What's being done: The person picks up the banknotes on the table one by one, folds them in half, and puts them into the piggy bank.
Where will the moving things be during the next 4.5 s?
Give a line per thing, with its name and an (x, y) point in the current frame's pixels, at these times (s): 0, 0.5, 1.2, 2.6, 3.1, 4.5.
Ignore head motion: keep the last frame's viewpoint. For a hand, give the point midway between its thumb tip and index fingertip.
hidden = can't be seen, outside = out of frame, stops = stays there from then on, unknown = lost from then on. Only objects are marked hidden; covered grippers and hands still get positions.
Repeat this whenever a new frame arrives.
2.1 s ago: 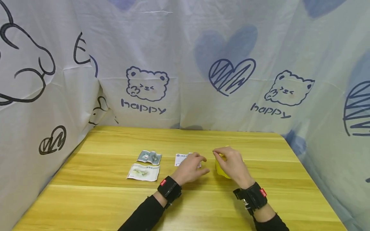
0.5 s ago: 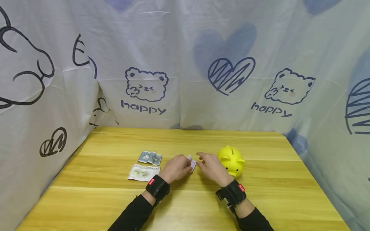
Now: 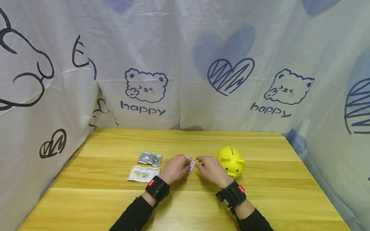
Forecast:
purple banknote: (191, 164) (191, 165) (191, 158) (194, 155) stops
left hand: (188, 165) (189, 164) (188, 157) (187, 151) (187, 149) (191, 152)
right hand: (193, 159) (193, 162) (195, 160) (196, 149) stops

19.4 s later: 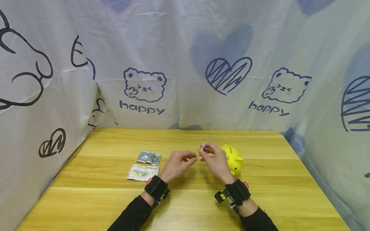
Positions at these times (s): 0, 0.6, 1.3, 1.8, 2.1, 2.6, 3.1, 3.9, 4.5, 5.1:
purple banknote: (201, 149) (205, 148) (208, 147) (213, 146) (217, 145) (222, 145) (232, 143) stops
left hand: (196, 155) (197, 154) (199, 152) (202, 152) (204, 152) (208, 151) (210, 151) (217, 151) (225, 153) (228, 154)
right hand: (197, 148) (200, 148) (203, 147) (208, 146) (212, 146) (217, 145) (226, 143) stops

